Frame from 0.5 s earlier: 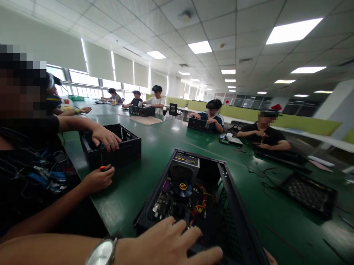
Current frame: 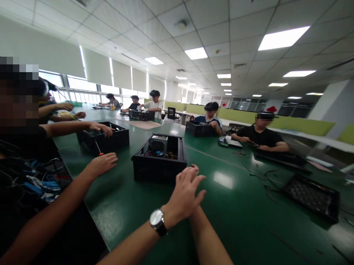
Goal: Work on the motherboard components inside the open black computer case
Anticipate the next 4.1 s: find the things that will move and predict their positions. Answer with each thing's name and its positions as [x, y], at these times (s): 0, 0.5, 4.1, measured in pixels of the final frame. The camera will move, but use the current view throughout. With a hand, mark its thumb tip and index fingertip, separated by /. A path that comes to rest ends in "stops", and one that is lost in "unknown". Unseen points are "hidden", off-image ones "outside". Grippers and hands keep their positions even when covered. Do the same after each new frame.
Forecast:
black computer case with orange-logo fan: [168, 171] [155, 155] [155, 155]
black computer case with green memory stick: [200, 129] [200, 129] [210, 201]
left hand: [204, 190]/[206, 177] [186, 193]/[193, 183] [204, 244]/[193, 223]

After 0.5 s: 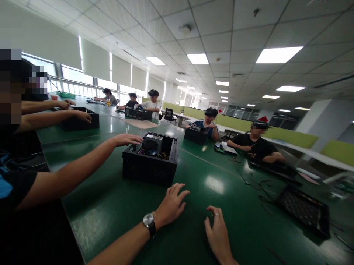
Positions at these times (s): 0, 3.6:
black computer case with green memory stick: [196, 135] [211, 217]
left hand: [182, 202]/[190, 192] outside/[191, 241]

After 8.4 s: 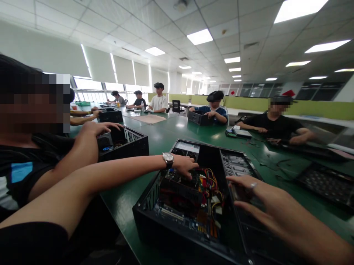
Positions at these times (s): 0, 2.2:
black computer case with wide drive bay panel: [199, 199] [212, 199]
left hand: [193, 180]/[199, 169] [194, 254]/[213, 223]
right hand: [233, 198]/[228, 179] [291, 226]/[287, 218]

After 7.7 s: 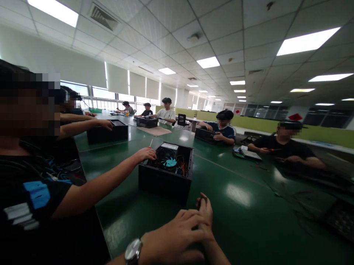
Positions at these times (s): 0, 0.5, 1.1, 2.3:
black computer case with orange-logo fan: [206, 135] [206, 135] [221, 162] outside
left hand: outside/[218, 240] [219, 245]/[228, 245] [215, 179]/[215, 166] outside
right hand: [204, 196]/[200, 192] outside/[250, 257] [257, 260]/[248, 253] unknown

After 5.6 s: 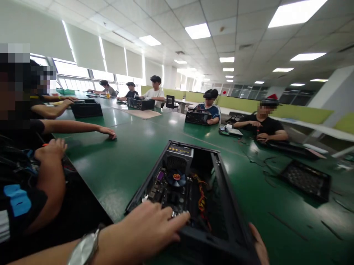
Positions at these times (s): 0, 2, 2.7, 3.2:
black computer case with orange-logo fan: [188, 199] [107, 141] stops
round CPU cooler fan: hidden [193, 203] [200, 171] [203, 170]
left hand: [170, 234]/[186, 215] [213, 212]/[217, 195] [190, 183]/[211, 163] [195, 182]/[214, 157]
right hand: [225, 223]/[231, 211] [270, 243]/[254, 210] [209, 203]/[204, 198] [211, 190]/[200, 187]

